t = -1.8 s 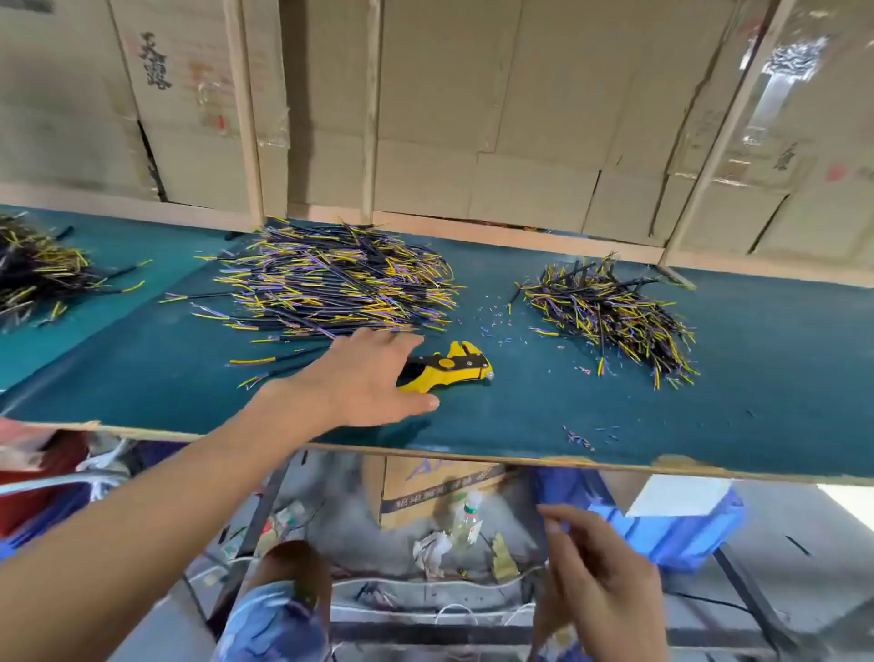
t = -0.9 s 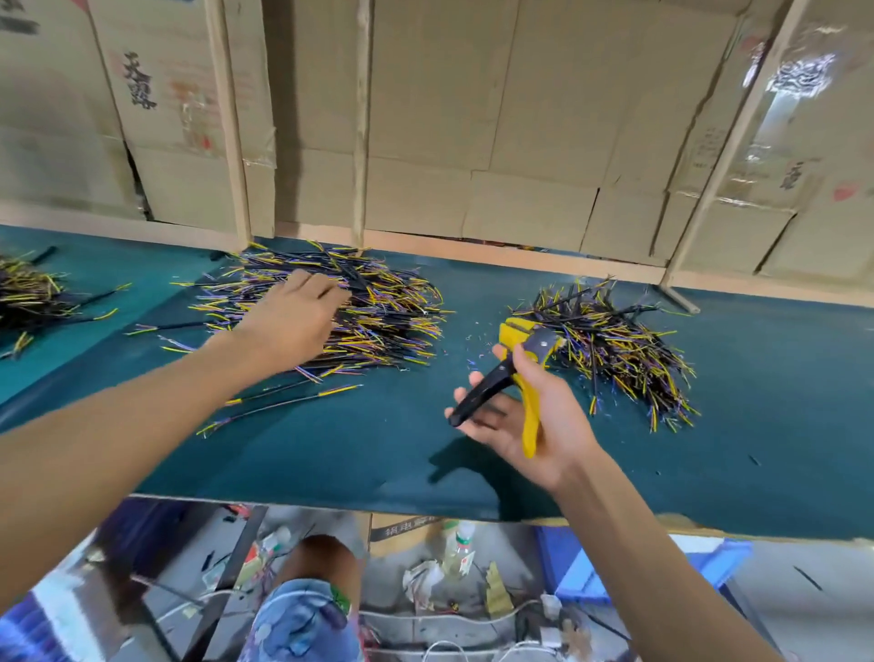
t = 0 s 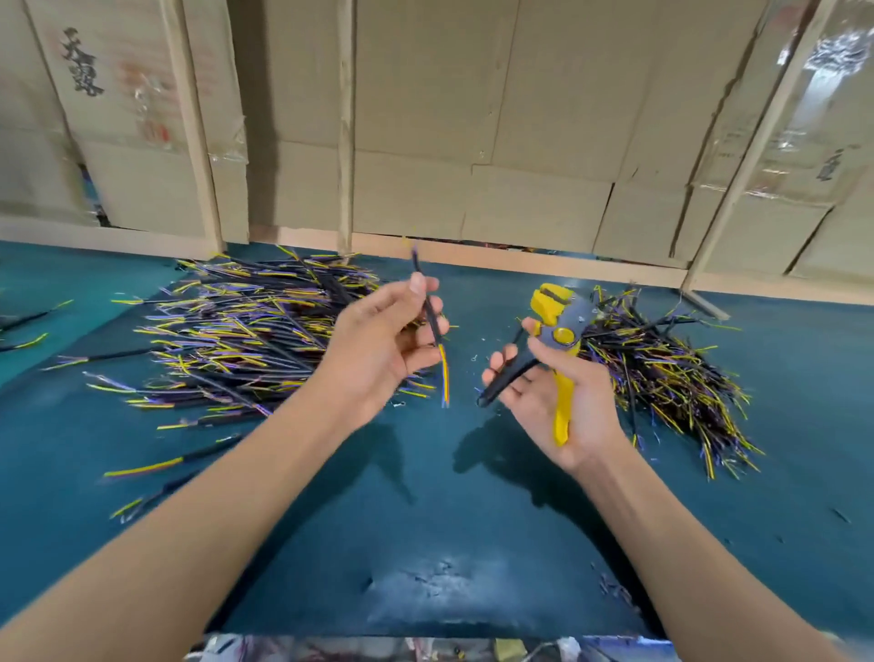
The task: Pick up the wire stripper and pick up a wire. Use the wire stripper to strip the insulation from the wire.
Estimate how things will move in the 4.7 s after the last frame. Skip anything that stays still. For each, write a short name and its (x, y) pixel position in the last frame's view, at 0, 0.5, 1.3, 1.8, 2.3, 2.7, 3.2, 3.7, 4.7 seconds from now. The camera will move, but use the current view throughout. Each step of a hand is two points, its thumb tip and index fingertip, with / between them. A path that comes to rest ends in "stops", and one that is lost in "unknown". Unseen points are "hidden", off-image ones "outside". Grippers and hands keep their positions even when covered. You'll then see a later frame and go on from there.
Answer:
yellow and black wire stripper: (550, 349) (514, 368) (521, 370) (525, 374) (520, 370) (521, 371) (526, 378) (531, 376) (525, 372)
black cable with coloured cores: (429, 314) (419, 329) (417, 338) (423, 352) (428, 345) (426, 341) (430, 350) (421, 346) (431, 355)
left hand: (422, 285)/(439, 292) (393, 302)/(400, 309) (457, 357)/(435, 321) (460, 372)/(436, 332) (470, 373)/(447, 329) (465, 367)/(440, 325) (468, 374)/(447, 335) (459, 366)/(434, 332) (459, 387)/(465, 364)
right hand: (522, 342)/(517, 323) (468, 382)/(474, 343) (481, 378)/(486, 351) (484, 379)/(490, 355) (489, 381)/(488, 351) (485, 376)/(489, 352) (489, 382)/(493, 358) (492, 378)/(499, 357) (483, 382)/(491, 354)

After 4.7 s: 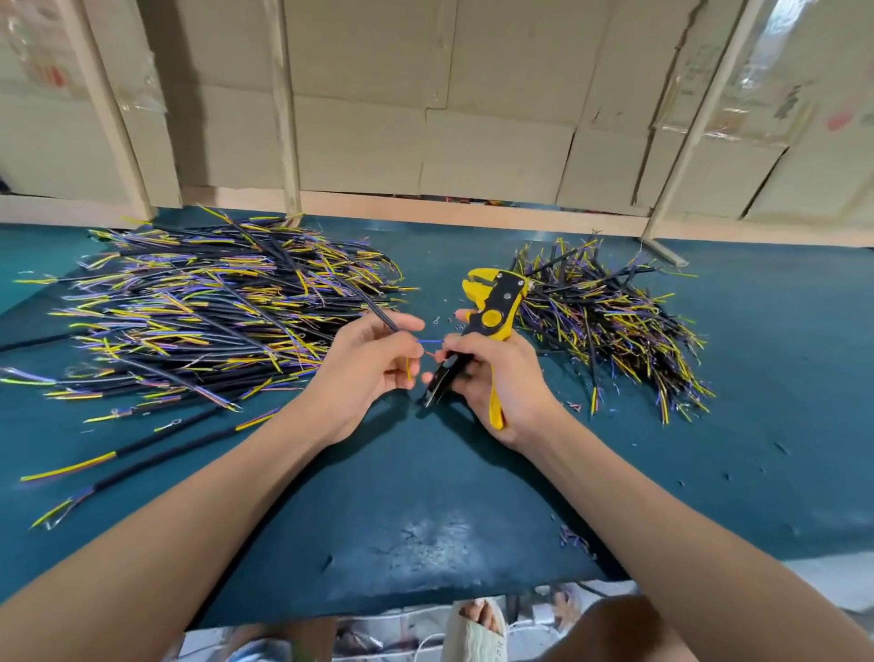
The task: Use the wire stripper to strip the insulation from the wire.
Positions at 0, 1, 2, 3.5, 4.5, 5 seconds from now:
yellow and black wire stripper: (485, 333) (449, 328) (445, 338) (443, 338) (438, 339) (447, 329)
black cable with coloured cores: (386, 321) (314, 266) (311, 259) (298, 263) (304, 263) (301, 269)
left hand: (418, 353)/(423, 328) (369, 286)/(372, 294) (371, 285)/(377, 270) (345, 267)/(344, 257) (356, 271)/(353, 261) (350, 268)/(348, 269)
right hand: (442, 346)/(450, 316) (420, 329)/(400, 341) (417, 353)/(406, 368) (413, 351)/(398, 362) (409, 356)/(393, 372) (428, 334)/(408, 353)

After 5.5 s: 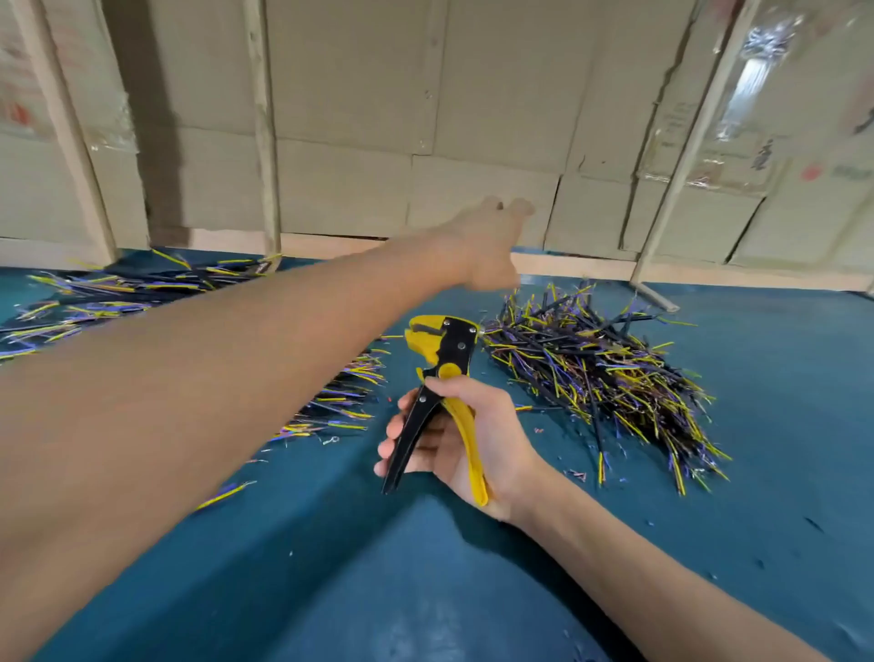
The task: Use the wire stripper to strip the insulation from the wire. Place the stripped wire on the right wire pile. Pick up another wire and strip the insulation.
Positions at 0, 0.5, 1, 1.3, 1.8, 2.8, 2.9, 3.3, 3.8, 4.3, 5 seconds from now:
yellow and black wire stripper: (444, 389) (444, 390) (477, 372) (480, 369) (476, 374) (468, 379) (485, 370) (492, 369) (465, 379) (510, 354) (506, 356)
black cable with ring terminal: hidden hidden (403, 400) (385, 384) (373, 356) (424, 377) (449, 364) (456, 359) (397, 400) (379, 417) (371, 423)
black cable with coloured cores: hidden hidden hidden hidden (316, 280) (282, 319) stops
left hand: (508, 278)/(523, 213) (308, 347)/(317, 347) (401, 382)/(431, 351) (390, 415)/(405, 360) (338, 327)/(357, 324) (377, 342)/(348, 272) (387, 340)/(376, 341) (419, 353)/(436, 359) (401, 337)/(421, 319) (428, 372)/(435, 358) (420, 351)/(441, 349)
right hand: (416, 387)/(396, 413) (417, 383)/(396, 407) (427, 379)/(415, 377) (416, 416)/(428, 382) (419, 417)/(424, 390) (411, 412)/(418, 395) (426, 382)/(431, 377) (434, 374)/(435, 374) (422, 387)/(413, 392) (449, 376)/(457, 357) (442, 370)/(456, 359)

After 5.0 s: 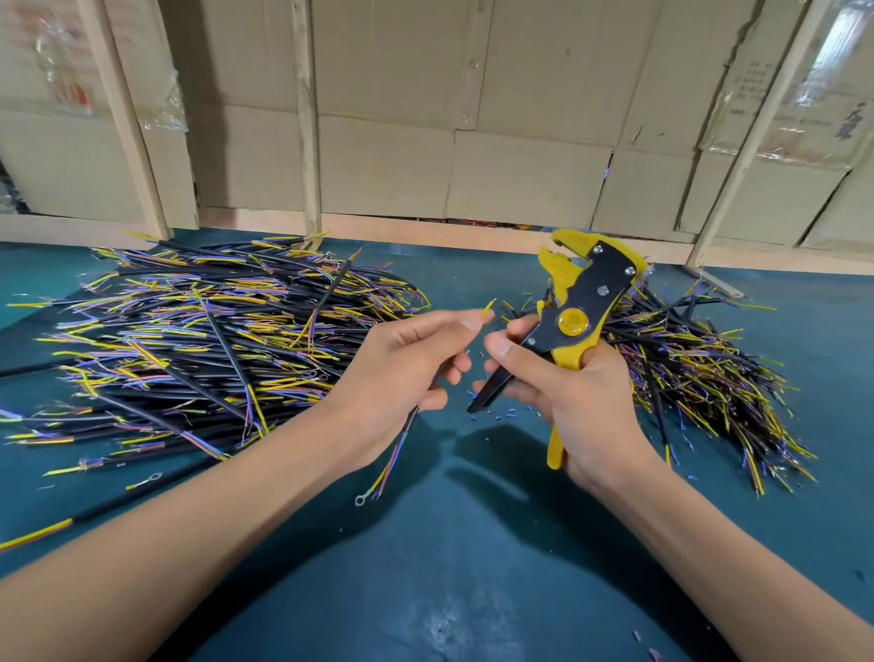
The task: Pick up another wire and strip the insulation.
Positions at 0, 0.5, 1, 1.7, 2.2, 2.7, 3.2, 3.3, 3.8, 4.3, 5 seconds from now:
yellow and black wire stripper: (567, 333) (579, 331) (557, 335) (571, 335) (565, 337) (574, 332) (577, 330) (573, 331) (524, 355) (551, 341) (491, 382)
black cable with ring terminal: (419, 400) (438, 411) (415, 414) hidden hidden hidden hidden hidden hidden hidden hidden
black cable with coloured cores: (328, 293) (328, 293) (328, 293) (359, 288) (380, 285) (455, 356) (484, 386) (482, 386) (394, 290) (402, 309) (304, 300)
left hand: (472, 326)/(494, 324) (482, 345)/(500, 332) (497, 363)/(477, 354) (333, 279)/(320, 302) (346, 286)/(356, 276) (415, 384)/(445, 381) (463, 409)/(498, 407) (470, 421)/(496, 408) (425, 357)/(436, 319) (435, 366)/(447, 340) (392, 312)/(359, 299)
right hand: (496, 347)/(511, 336) (502, 343)/(518, 330) (495, 358)/(506, 341) (516, 344)/(522, 341) (510, 348)/(517, 346) (504, 351)/(508, 334) (504, 346)/(515, 329) (506, 347)/(514, 329) (456, 385)/(460, 370) (488, 355)/(488, 350) (434, 407)/(430, 416)

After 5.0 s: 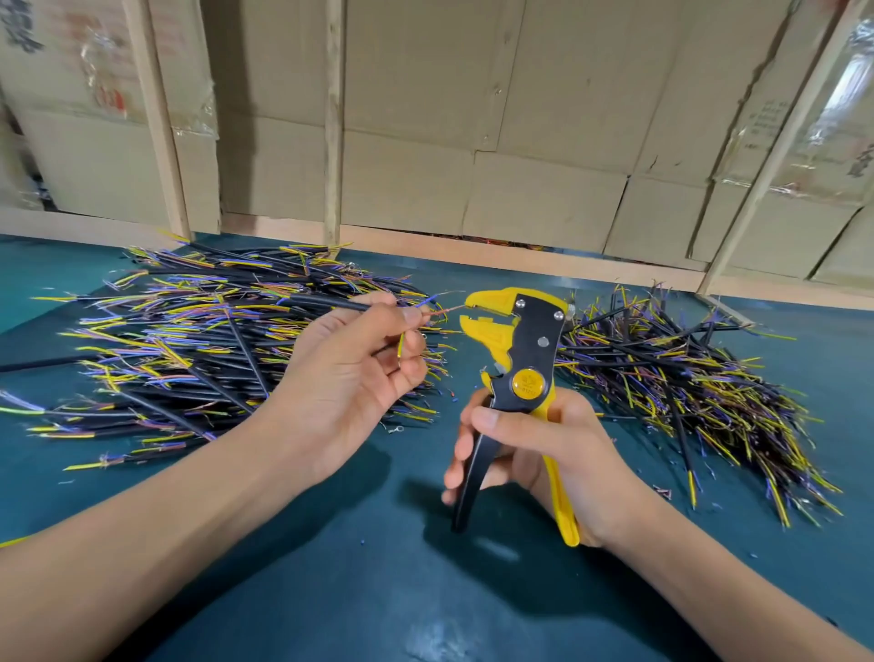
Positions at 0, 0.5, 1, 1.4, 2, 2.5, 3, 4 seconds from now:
black cable with coloured cores: (348, 304) (353, 291) (358, 290) (361, 297) (328, 272) (329, 238) (350, 263) (362, 261)
left hand: (427, 322)/(395, 307) (434, 324)/(406, 302) (431, 321)/(412, 303) (437, 322)/(420, 304) (402, 308)/(396, 282) (410, 290)/(387, 265) (422, 305)/(398, 276) (433, 315)/(411, 287)
right hand: (465, 419)/(460, 427) (462, 426)/(456, 432) (462, 430)/(470, 445) (462, 430)/(468, 449) (483, 407)/(465, 422) (468, 419)/(453, 435) (466, 417)/(452, 426) (476, 435)/(470, 446)

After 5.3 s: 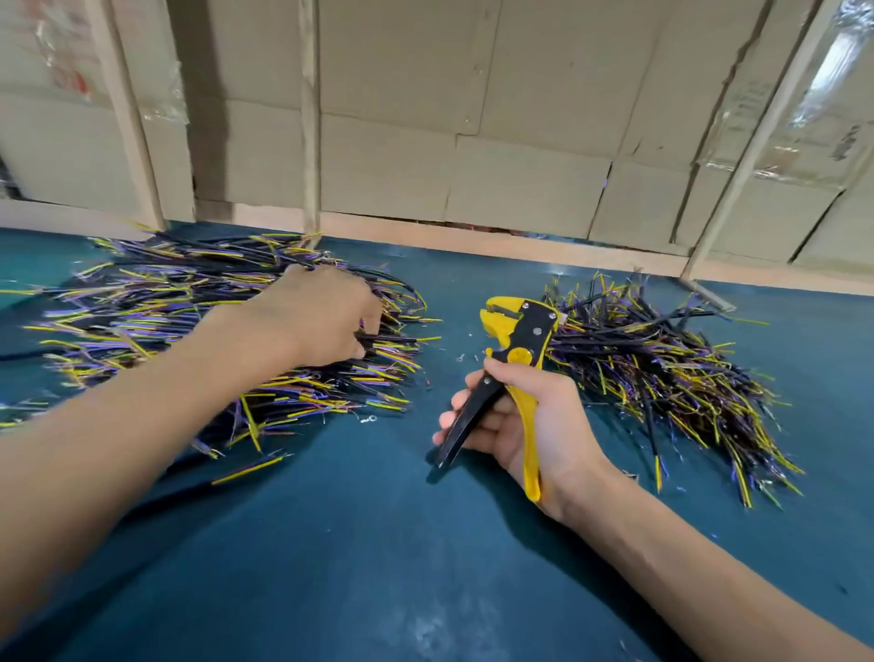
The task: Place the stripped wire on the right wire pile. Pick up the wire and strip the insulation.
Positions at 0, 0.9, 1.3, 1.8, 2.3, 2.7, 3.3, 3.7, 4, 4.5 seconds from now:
yellow and black wire stripper: (513, 375) (507, 371) (520, 364) (540, 356) (498, 380) (490, 387) (488, 394) (486, 394) (487, 394) (505, 389)
black cable with coloured cores: hidden (400, 293) (422, 299) (428, 308) (372, 237) (367, 230) (377, 235) (371, 225) (367, 225) (382, 241)
left hand: (370, 344)/(374, 334) (400, 300)/(420, 295) (444, 358)/(447, 320) (439, 372)/(454, 333) (404, 312)/(417, 266) (405, 307)/(407, 263) (410, 312)/(413, 270) (409, 307)/(408, 261) (403, 305)/(405, 263) (412, 313)/(414, 282)
right hand: (474, 362)/(461, 386) (441, 410)/(445, 391) (446, 403)/(457, 378) (468, 376)/(478, 360) (439, 408)/(436, 410) (439, 422)/(432, 423) (434, 427)/(433, 438) (434, 427)/(433, 435) (434, 427)/(432, 440) (462, 427)/(471, 435)

